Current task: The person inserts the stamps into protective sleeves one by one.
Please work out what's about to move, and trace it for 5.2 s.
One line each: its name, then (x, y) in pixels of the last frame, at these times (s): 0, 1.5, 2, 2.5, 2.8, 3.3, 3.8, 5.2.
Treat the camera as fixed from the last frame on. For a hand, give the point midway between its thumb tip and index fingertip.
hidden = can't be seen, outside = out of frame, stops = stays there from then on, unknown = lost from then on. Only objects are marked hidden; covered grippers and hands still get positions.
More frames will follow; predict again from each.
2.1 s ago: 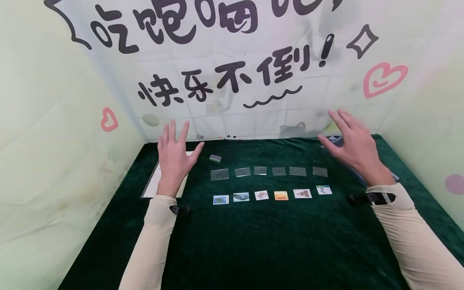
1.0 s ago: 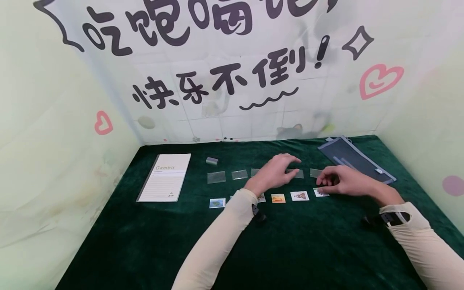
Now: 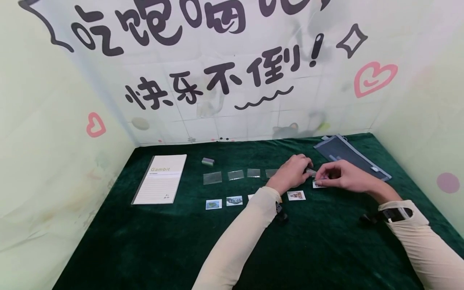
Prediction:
white and green stamp: (319, 184) (271, 177) (274, 172) (273, 174) (273, 174) (273, 174) (272, 176) (268, 176)
clear plastic sleeve: (311, 172) (260, 173) (261, 172) (261, 173) (261, 174) (262, 174) (265, 175) (266, 176)
left hand: (314, 171) (259, 171) (261, 172) stops
right hand: (321, 182) (274, 175) (278, 172) (277, 174) stops

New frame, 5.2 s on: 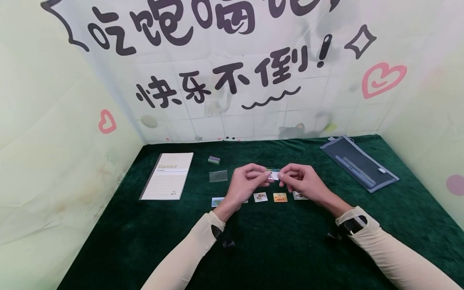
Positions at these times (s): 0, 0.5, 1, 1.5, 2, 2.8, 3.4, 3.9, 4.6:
white and green stamp: (274, 175) (274, 175) (274, 176) (274, 176) (275, 178) (277, 179) (287, 175) (310, 184) (324, 192)
clear plastic sleeve: (273, 174) (273, 174) (273, 174) (273, 175) (275, 177) (277, 178) (286, 175) (309, 184) (323, 192)
left hand: (269, 172) (271, 172) (271, 173) (271, 173) (272, 174) (275, 175) (286, 171) (306, 179) (319, 187)
right hand: (281, 175) (281, 176) (281, 176) (281, 176) (281, 176) (282, 175) (290, 168) (314, 179) (326, 187)

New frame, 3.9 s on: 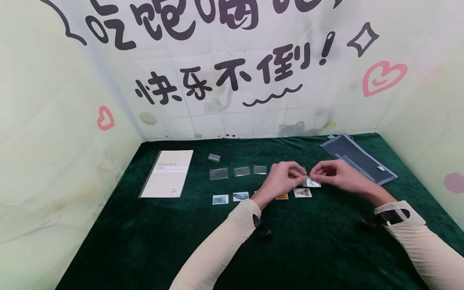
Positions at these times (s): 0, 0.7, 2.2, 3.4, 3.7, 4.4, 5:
white and green stamp: (312, 182) (326, 190) hidden hidden (330, 189) stops
white stamp with reddish picture: (302, 193) (302, 193) (305, 190) (294, 181) (282, 174) (278, 165) (278, 168)
clear plastic sleeve: (312, 181) (326, 190) hidden hidden (330, 189) stops
clear plastic sleeve: hidden (294, 167) (299, 169) (277, 167) (266, 170) (261, 173) (260, 175)
left hand: (308, 177) (320, 185) (299, 168) (277, 164) (266, 166) (259, 170) (261, 172)
right hand: (315, 176) (327, 185) (302, 190) (293, 180) (281, 174) (277, 169) (277, 171)

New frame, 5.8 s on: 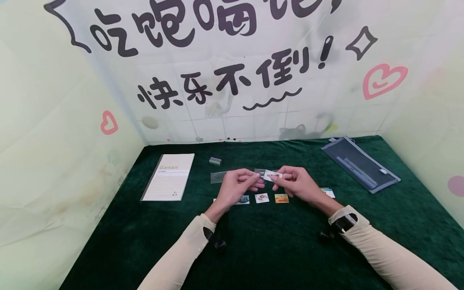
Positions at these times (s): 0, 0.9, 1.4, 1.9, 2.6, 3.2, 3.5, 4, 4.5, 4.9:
white stamp with reddish picture: (273, 176) (274, 175) (273, 178) (271, 181) (268, 180) (264, 183) (262, 181) (263, 184) stops
clear plastic sleeve: (260, 177) (262, 178) (263, 179) (263, 180) (264, 180) (263, 183) (262, 181) (263, 184) stops
left hand: (260, 176) (259, 175) (260, 176) (261, 177) (261, 176) (264, 179) (263, 177) (266, 180) stops

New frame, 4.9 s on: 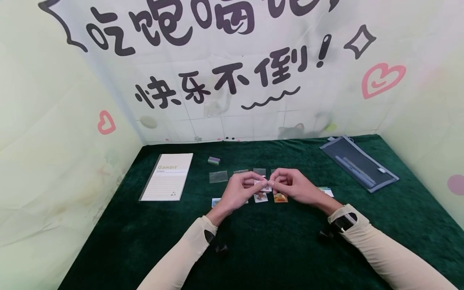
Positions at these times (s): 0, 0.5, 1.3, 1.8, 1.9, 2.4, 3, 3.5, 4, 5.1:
white stamp with reddish picture: (264, 186) (272, 179) (302, 190) (302, 193) (303, 193) (301, 194) (301, 194) (301, 194) (301, 194) hidden
orange stamp: (281, 198) (281, 198) (281, 198) (281, 198) (281, 198) (281, 198) (281, 196) (280, 189) (282, 183) (273, 173)
clear plastic sleeve: (264, 186) (272, 179) (302, 190) (302, 193) (303, 193) (301, 194) (301, 194) (301, 194) (301, 194) hidden
clear plastic sleeve: (274, 171) (274, 171) (274, 171) (274, 171) (274, 171) (274, 171) (274, 171) (280, 172) (276, 169) (257, 172)
left hand: (266, 181) (271, 175) (299, 184) (300, 187) (300, 187) (287, 170) (280, 168) (279, 170) (279, 170) (261, 171)
right hand: (272, 184) (276, 175) (303, 186) (304, 190) (303, 190) (294, 188) (283, 196) (282, 189) (281, 183) (277, 174)

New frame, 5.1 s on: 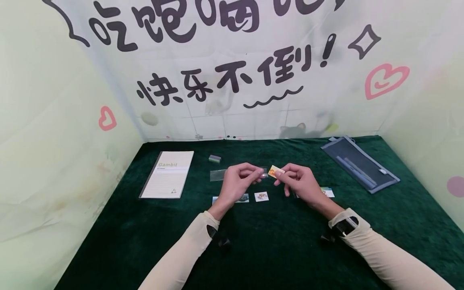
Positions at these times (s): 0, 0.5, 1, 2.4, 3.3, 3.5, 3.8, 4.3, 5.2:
orange stamp: (276, 172) (276, 172) (274, 175) (270, 177) (268, 177) (268, 177) (268, 178) (268, 181) (283, 190)
clear plastic sleeve: (263, 173) (264, 173) (264, 174) (267, 176) (267, 177) (268, 177) (267, 178) (267, 181) (282, 189)
left hand: (263, 171) (263, 172) (264, 172) (265, 174) (267, 175) (267, 175) (268, 176) (269, 178) (281, 187)
right hand: (279, 174) (280, 173) (278, 176) (277, 177) (276, 179) (276, 179) (276, 180) (276, 179) (285, 183)

